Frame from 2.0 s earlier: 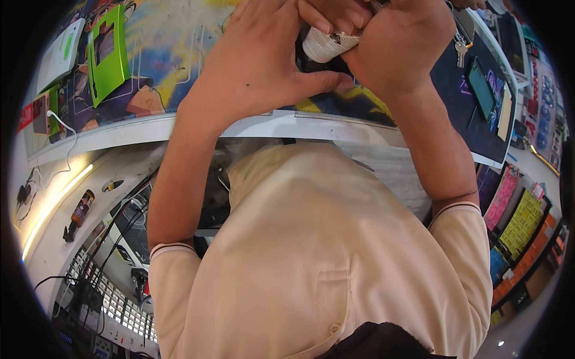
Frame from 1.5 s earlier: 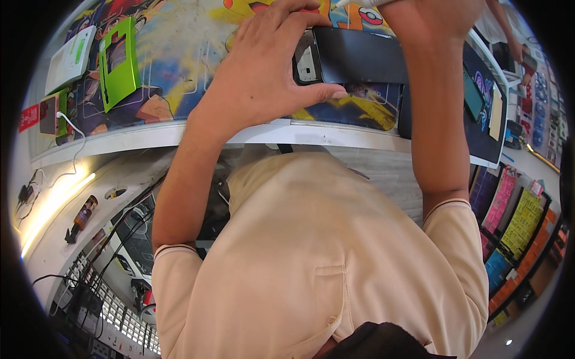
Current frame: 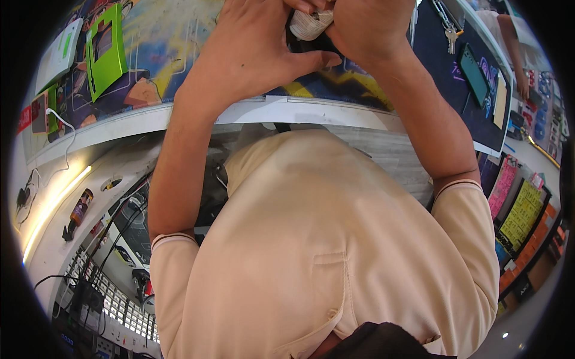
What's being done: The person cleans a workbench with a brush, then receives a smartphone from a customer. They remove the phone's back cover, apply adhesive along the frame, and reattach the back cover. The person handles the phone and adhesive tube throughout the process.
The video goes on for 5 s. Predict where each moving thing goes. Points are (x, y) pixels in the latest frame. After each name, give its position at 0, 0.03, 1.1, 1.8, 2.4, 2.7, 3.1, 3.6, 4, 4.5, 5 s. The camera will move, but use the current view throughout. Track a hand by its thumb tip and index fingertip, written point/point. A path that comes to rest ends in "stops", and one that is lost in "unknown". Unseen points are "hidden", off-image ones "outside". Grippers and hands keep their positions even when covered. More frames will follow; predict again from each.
white adhesive tube: (316, 22) (316, 22) (471, 15) (344, 34) (335, 47) (328, 51) (374, 36) (406, 29) (420, 34) (439, 37) (447, 41)
glossy black phone panel: (364, 28) (364, 28) (364, 28) (364, 28) (364, 28) (364, 28) (364, 28) (358, 27) (374, 30) (402, 28) (413, 31)
open smartphone body with silver interior: (319, 39) (318, 40) (334, 31) (322, 34) (313, 34) (308, 33) (340, 33) (341, 33) stops
left hand: (336, 56)/outside (338, 55)/outside (337, 56)/outside (325, 50)/outside (320, 50)/outside (316, 52)/outside (337, 54)/outside (326, 56)/outside (319, 62)/outside (329, 57)/outside (330, 50)/outside

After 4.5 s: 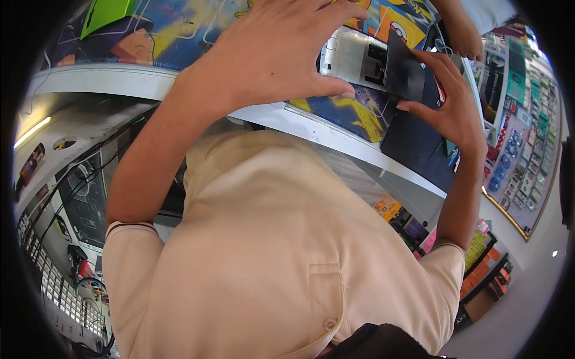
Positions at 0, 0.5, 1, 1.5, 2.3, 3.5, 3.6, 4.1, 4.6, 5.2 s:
white adhesive tube: (440, 92) (445, 98) (439, 96) (436, 95) (399, 31) (381, 26) (381, 25) (386, 29) (386, 31) (381, 29)
left hand: (341, 78)/(357, 9) (344, 72)/(356, 5) (345, 81)/(358, 9) (341, 83)/(360, 11) (287, 74)/outside (281, 70)/outside unknown
right hand: (404, 105)/(413, 53) (413, 112)/(421, 58) (406, 106)/(417, 58) (404, 107)/(417, 57) (482, 3)/outside outside/(442, 11) outside/(440, 7) outside/(443, 9) outside/(439, 11) outside/(442, 12)

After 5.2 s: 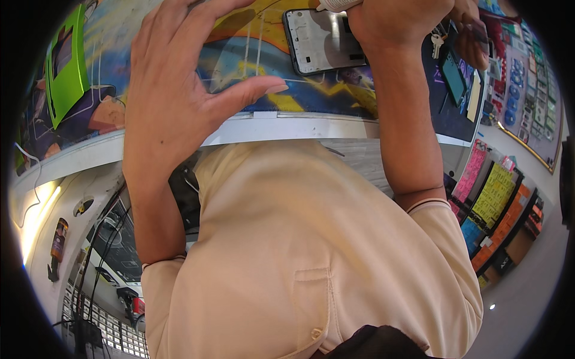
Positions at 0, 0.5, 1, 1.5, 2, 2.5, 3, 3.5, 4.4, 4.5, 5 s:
white adhesive tube: (341, 4) (321, 5) (315, 7) (311, 12) (324, 26) (328, 37) (337, 48) (350, 60) (355, 58) (348, 57) (347, 54)
open smartphone body with silver interior: (340, 38) (340, 38) (340, 38) (340, 38) (340, 38) (321, 52) (319, 51) (317, 49) (317, 45) stops
left hand: (256, 82)/(234, 2) (258, 80)/(230, 3) (266, 78)/outside (278, 80)/outside (271, 81)/outside (286, 76)/(276, 1) (290, 68)/outside (285, 69)/(282, 1) (279, 72)/(266, 7) (279, 72)/(269, 6) (286, 68)/(280, 3)

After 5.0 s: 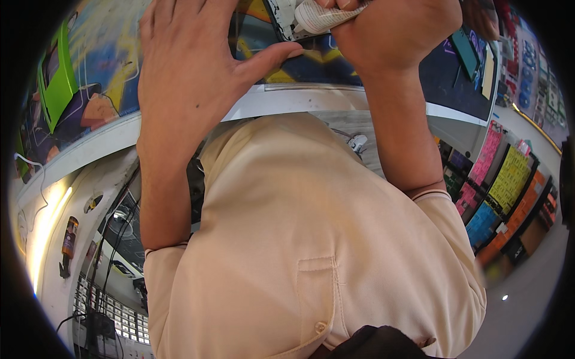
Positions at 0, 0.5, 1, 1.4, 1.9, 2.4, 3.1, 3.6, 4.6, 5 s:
white adhesive tube: (332, 13) (362, 17) (396, 22) (414, 38) (396, 28) (374, 22) (438, 57) (429, 50) (419, 47) outside
open smartphone body with silver interior: (298, 13) (311, 9) (321, 4) (328, 3) (326, 4) (319, 3) (334, 2) stops
left hand: (274, 40)/outside (273, 42)/outside (274, 42)/outside (272, 43)/outside (263, 45)/outside (275, 41)/outside (274, 46)/outside (274, 47)/outside (277, 55)/outside (281, 55)/outside

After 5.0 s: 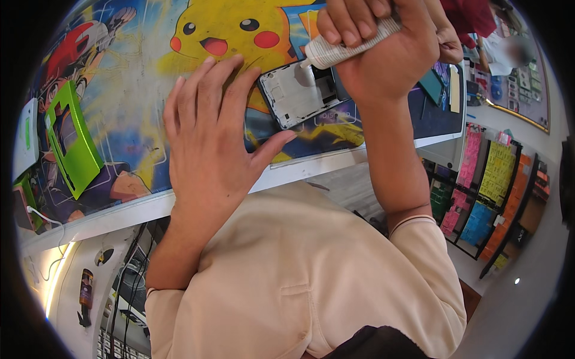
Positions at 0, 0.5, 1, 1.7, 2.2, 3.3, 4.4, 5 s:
white adhesive tube: (350, 43) (319, 42) (326, 45) (319, 49) (370, 33) (440, 136) (386, 63) (316, 17)
glossy black phone panel: (358, 76) (358, 76) (358, 76) (358, 76) (358, 76) (366, 66) (355, 44) (339, 41)
open smartphone body with silver interior: (314, 88) (311, 88) (311, 87) (313, 87) (314, 85) hidden (352, 89) (352, 89)
left hand: (277, 134)/(254, 74) (275, 135)/(254, 72) (275, 134)/(254, 73) (276, 131)/(256, 72) (276, 132)/(256, 72) (360, 79)/(369, 32) (358, 78)/(366, 8) (343, 79)/(356, 7)
right hand: outside/(384, 13) outside/(347, 6) outside/(354, 2) outside outside (473, 127)/(466, 140) (440, 30)/(434, 45) outside

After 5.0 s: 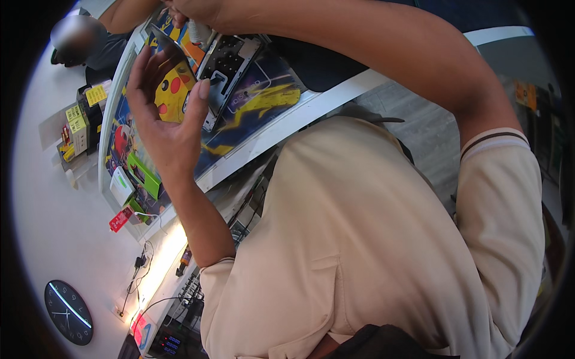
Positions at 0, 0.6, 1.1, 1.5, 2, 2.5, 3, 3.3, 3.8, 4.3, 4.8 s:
white adhesive tube: (199, 30) hidden hidden hidden (204, 29) (209, 21) (213, 16) (224, 7) (245, 6) (247, 5) (242, 10)
glossy black phone panel: (171, 72) (174, 73) (174, 70) (176, 69) (177, 68) (179, 66) (182, 66) (192, 59) (195, 57) (198, 58) (199, 59)
left hand: (205, 78)/(149, 53) (206, 84)/(146, 57) (209, 83)/(150, 56) (209, 80)/(151, 55) (208, 78)/(152, 52) (207, 79)/(153, 52) (210, 78)/(154, 50) (214, 78)/(160, 47) (218, 78)/(159, 47) (221, 80)/(163, 46) (222, 79)/(163, 46)
right hand: outside/(156, 1) (140, 7)/(142, 21) (143, 17)/(146, 22) (149, 7)/(150, 10) outside outside outside outside outside outside outside

